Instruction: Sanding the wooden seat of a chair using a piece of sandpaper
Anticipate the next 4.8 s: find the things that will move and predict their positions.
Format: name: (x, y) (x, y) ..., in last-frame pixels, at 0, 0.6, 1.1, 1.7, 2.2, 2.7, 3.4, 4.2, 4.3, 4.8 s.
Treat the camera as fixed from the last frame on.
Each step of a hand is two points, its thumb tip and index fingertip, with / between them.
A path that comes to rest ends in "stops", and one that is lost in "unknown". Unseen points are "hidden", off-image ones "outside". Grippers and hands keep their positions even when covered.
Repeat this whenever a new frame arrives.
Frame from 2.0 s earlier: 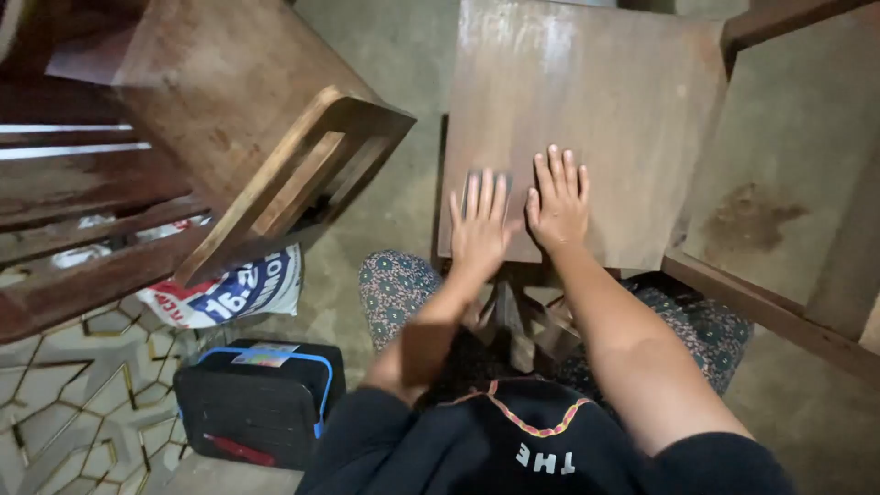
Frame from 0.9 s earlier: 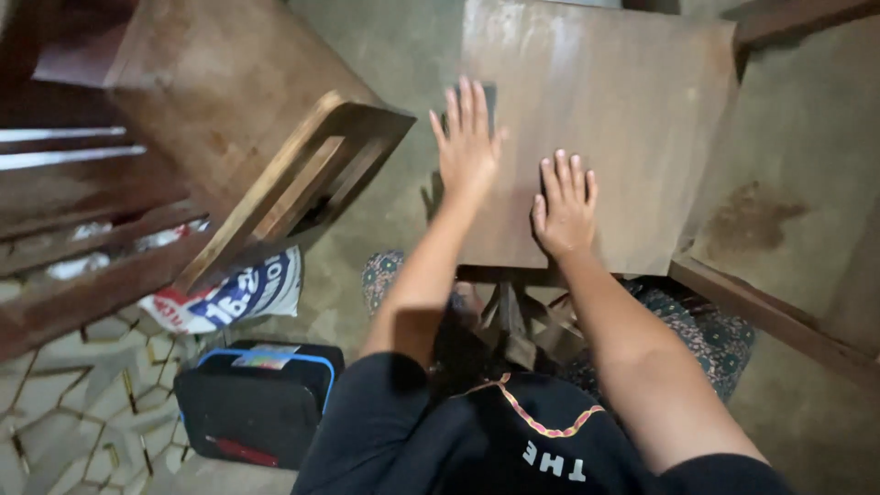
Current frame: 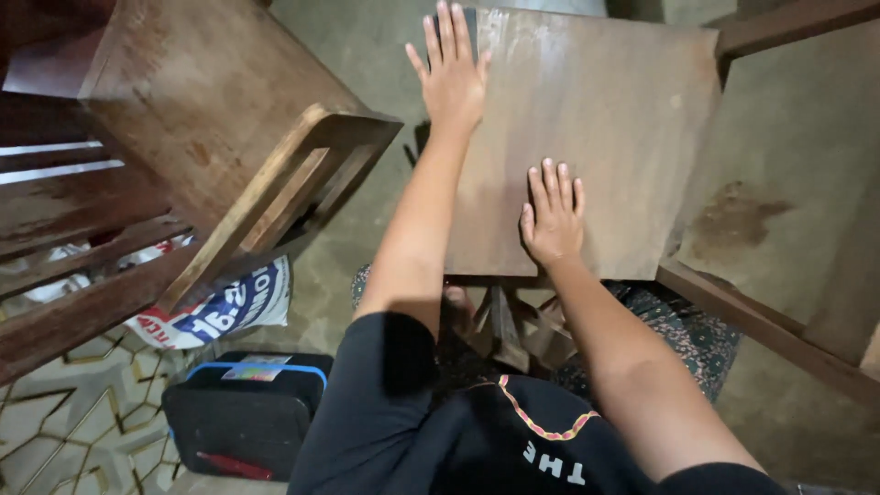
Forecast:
dark gray sandpaper: (455, 34) (490, 233) (509, 65) (490, 216) (500, 100) (502, 107) (460, 169) (453, 157) (456, 158) (511, 223)
left hand: (493, 54)/(457, 9) (514, 250)/(501, 215) (529, 85)/(517, 42) (514, 234)/(506, 200) (525, 120)/(516, 79) (528, 129)/(518, 88) (483, 183)/(471, 146) (481, 168)/(460, 137) (483, 172)/(463, 141) (541, 238)/(529, 204)
right hand: (525, 205)/(530, 169) (528, 206)/(530, 174) (534, 204)/(538, 169) (532, 205)/(533, 173) (535, 206)/(538, 172) (535, 208)/(539, 173) (570, 247)/(585, 215) (579, 239)/(596, 210) stops

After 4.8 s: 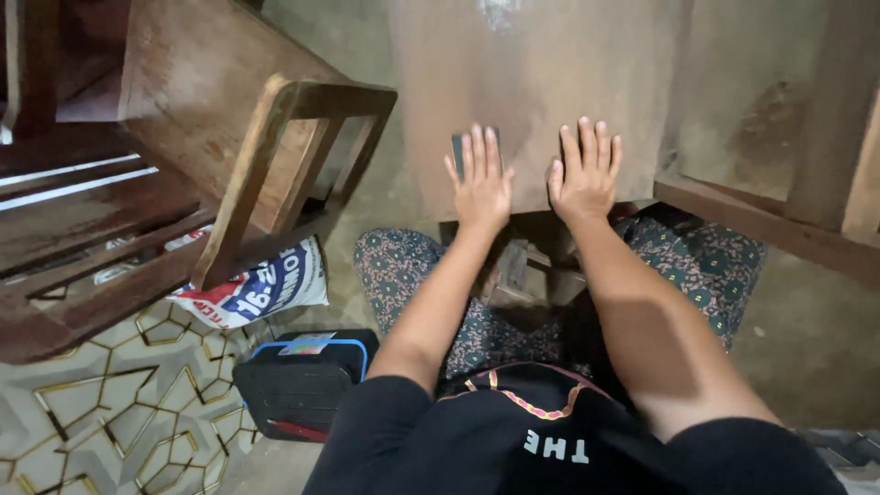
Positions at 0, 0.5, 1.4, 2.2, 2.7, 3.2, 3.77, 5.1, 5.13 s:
dark gray sandpaper: (477, 155) (472, 32) outside (502, 141) outside (496, 170) (443, 5) hidden hidden
left hand: (513, 168)/(491, 131) (511, 49)/(484, 6) outside (530, 154)/(517, 115) outside (522, 193)/(511, 154) (487, 27)/outside (466, 26)/outside (470, 44)/(427, 6)
right hand: (555, 160)/(563, 126) (555, 158)/(565, 126) (551, 162)/(562, 127) (556, 164)/(563, 132) (553, 165)/(563, 131) (557, 164)/(566, 131) (557, 163)/(567, 129) (536, 133)/(550, 99) (536, 134)/(550, 100)

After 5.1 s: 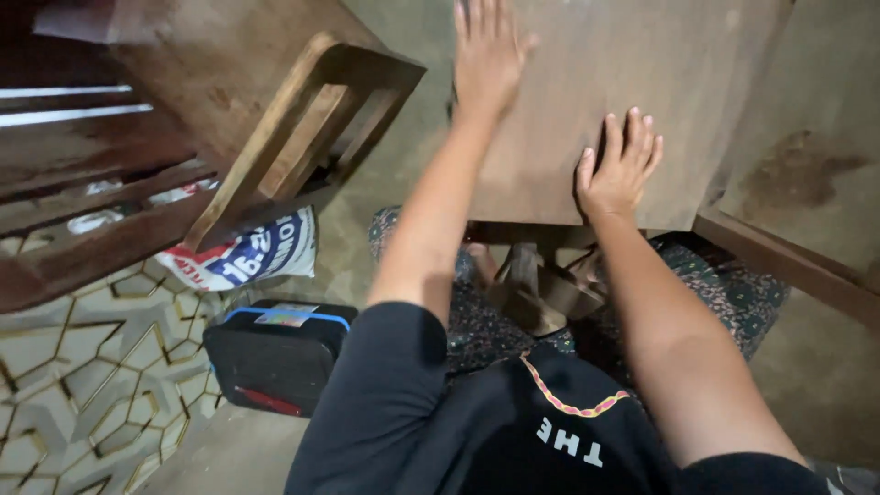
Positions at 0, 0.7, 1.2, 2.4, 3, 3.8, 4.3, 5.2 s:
dark gray sandpaper: hidden (480, 109) hidden hidden (499, 178) (560, 54) (529, 122) (524, 186)
left hand: (536, 43)/outside (524, 135)/(497, 85) unknown
right hand: (589, 149)/(611, 117) (589, 152)/(609, 121) (587, 151)/(607, 121) (593, 147)/(610, 118) (586, 157)/(606, 124) (592, 158)/(600, 130) stops

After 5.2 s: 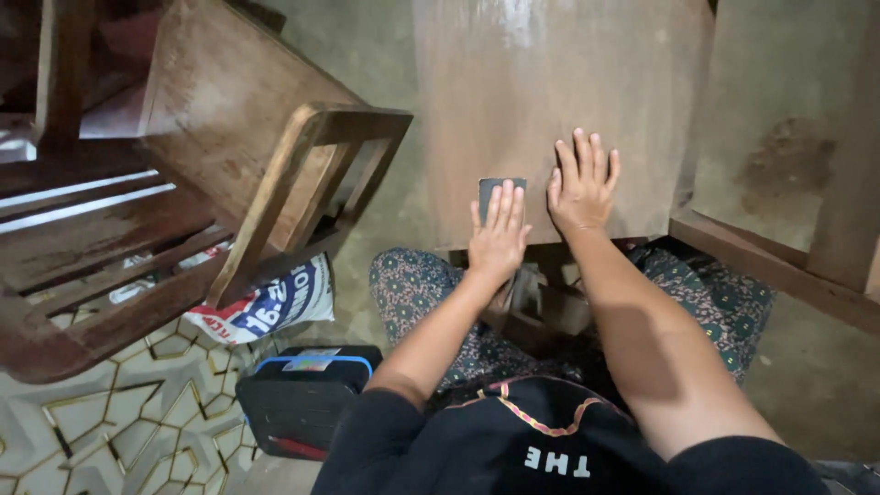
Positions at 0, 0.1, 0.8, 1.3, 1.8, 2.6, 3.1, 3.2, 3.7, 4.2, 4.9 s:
dark gray sandpaper: (502, 202) (502, 196) (493, 33) (445, 186) (432, 181) (473, 160) (450, 23) outside (494, 207) (431, 147) (457, 203)
left hand: (530, 224)/(521, 188) (529, 220)/(522, 183) (527, 60)/(510, 12) (479, 198)/(458, 165) (458, 186)/(433, 157) (505, 179)/(488, 139) (485, 38)/outside (496, 10)/outside (524, 225)/(511, 192) (472, 152)/(439, 131) (493, 216)/(462, 189)
right hand: (555, 170)/(557, 142) (557, 171)/(558, 142) (558, 170)/(562, 140) (557, 167)/(559, 139) (556, 167)/(558, 140) (557, 167)/(559, 140) (559, 167)/(563, 139) (562, 165)/(565, 137) (556, 176)/(559, 149) (536, 235)/(543, 202) (559, 223)/(579, 201)

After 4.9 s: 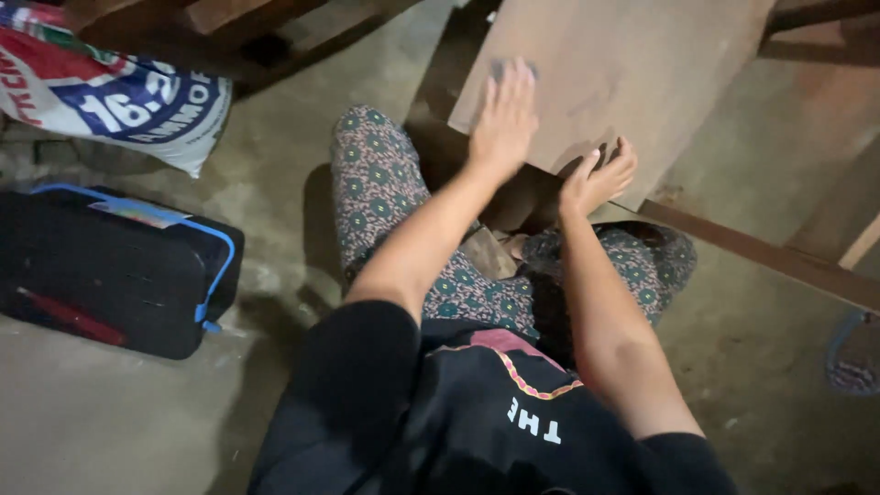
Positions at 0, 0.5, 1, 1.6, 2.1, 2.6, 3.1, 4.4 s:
dark gray sandpaper: (513, 83) (468, 91) (507, 2) (459, 136) outside outside outside outside
left hand: (538, 115)/(530, 69) (503, 112)/(484, 69) outside (472, 116)/(453, 102) outside (506, 55)/(483, 25) outside outside
right hand: (596, 151)/(623, 139) (581, 111)/(604, 94) (568, 101)/(590, 80) (560, 107)/(584, 82) (556, 100)/(583, 75) (565, 98)/(587, 76) (562, 97)/(588, 73) (558, 106)/(586, 78)

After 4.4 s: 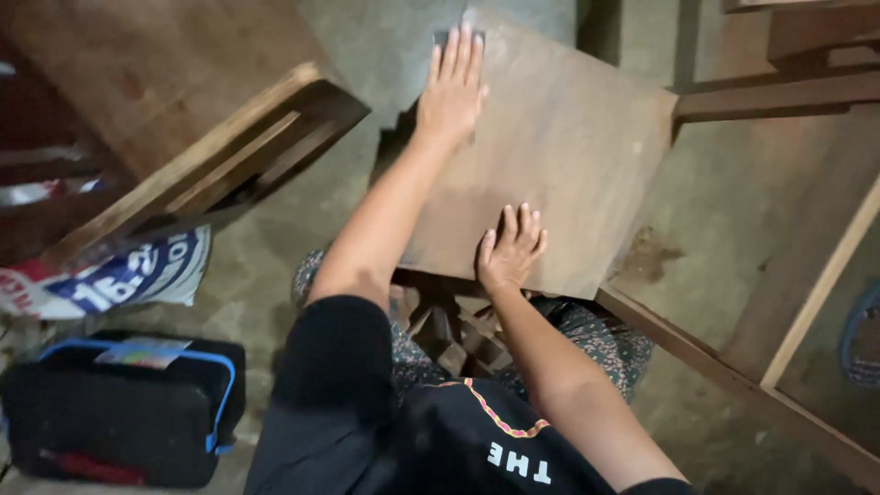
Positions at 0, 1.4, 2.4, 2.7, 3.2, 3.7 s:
dark gray sandpaper: (458, 58) hidden hidden (407, 214) (407, 225) (409, 196)
left hand: (486, 88)/(479, 37) (494, 84)/(476, 58) (447, 204)/(430, 186) (446, 234)/(430, 201) (441, 242)/(422, 212) (450, 211)/(426, 181)

